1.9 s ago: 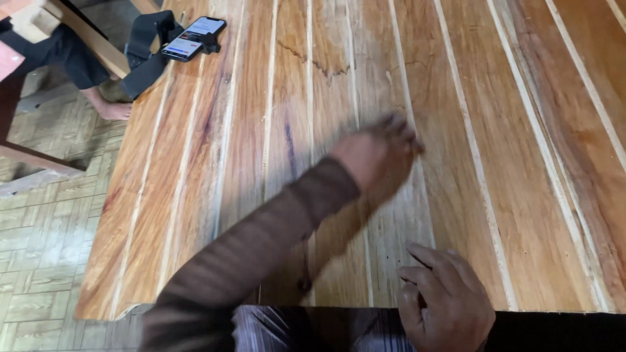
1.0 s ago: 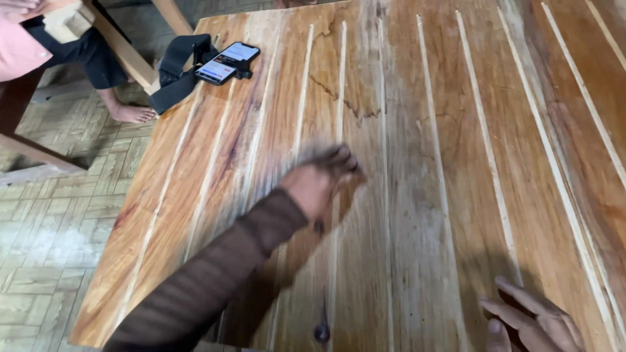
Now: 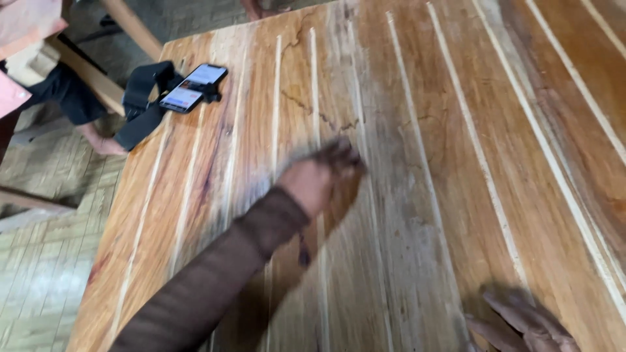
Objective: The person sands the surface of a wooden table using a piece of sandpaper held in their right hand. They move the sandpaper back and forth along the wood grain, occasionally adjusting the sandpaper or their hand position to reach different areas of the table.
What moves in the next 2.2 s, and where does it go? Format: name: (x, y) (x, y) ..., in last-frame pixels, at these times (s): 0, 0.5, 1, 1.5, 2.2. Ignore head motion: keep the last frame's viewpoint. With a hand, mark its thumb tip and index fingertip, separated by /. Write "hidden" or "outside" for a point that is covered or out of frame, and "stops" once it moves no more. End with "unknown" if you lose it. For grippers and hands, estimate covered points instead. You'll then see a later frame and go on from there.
folded reddish-brown sandpaper: (349, 159) (342, 117) (304, 150) (299, 133) (292, 86)
left hand: (326, 178)/(358, 167) (341, 133)/(350, 118) (303, 160)/(313, 152) (299, 144)/(301, 140) (291, 92)/(292, 93)
right hand: (514, 344)/(489, 299) (482, 337)/(479, 314) (492, 350)/(473, 311) (479, 337)/(481, 299) (476, 336)/(472, 311)

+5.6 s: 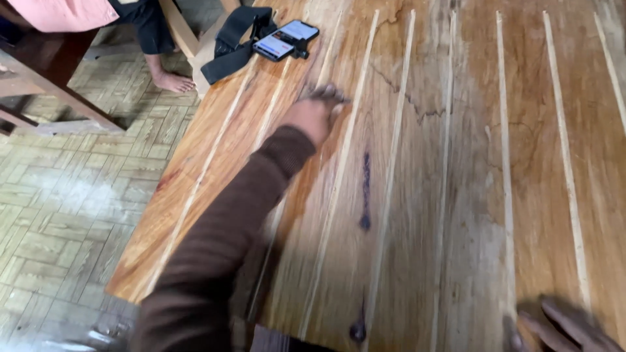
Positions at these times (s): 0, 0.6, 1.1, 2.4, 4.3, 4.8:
folded reddish-brown sandpaper: (334, 98) (323, 228) (352, 103) (305, 317) (275, 151) (244, 246)
left hand: (337, 112)/(344, 102) (306, 242)/(338, 228) (349, 116)/(362, 105) (298, 329)/(323, 296) (283, 170)/(283, 151) (254, 264)/(262, 237)

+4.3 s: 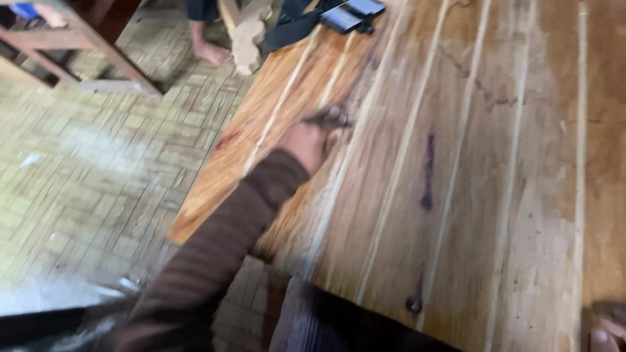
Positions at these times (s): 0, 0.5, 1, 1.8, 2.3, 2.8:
folded reddish-brown sandpaper: (337, 119) (311, 204) (349, 93) (349, 122) (313, 215) (380, 172)
left hand: (344, 138)/(344, 120) (321, 221)/(327, 198) (351, 105)/(354, 90) (338, 135)/(354, 128) (307, 228)/(329, 205) (352, 184)/(394, 170)

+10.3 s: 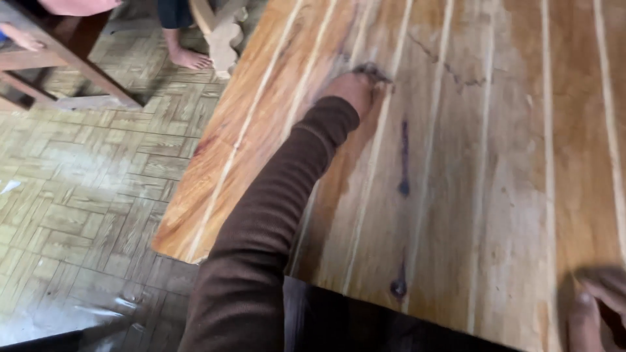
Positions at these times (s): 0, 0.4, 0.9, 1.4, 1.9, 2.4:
folded reddish-brown sandpaper: (375, 76) (348, 217) (345, 281) (314, 261) (292, 241) (292, 284)
left hand: (379, 88)/(373, 90) (349, 244)/(360, 213) (328, 289)/(350, 270) (285, 253)/(300, 237) (251, 256)/(266, 227) (253, 293)/(263, 321)
right hand: (583, 295)/(580, 282) (565, 306)/(589, 286) (375, 292)/(400, 234) (321, 261)/(329, 222) (309, 248)/(318, 234) (351, 268)/(346, 271)

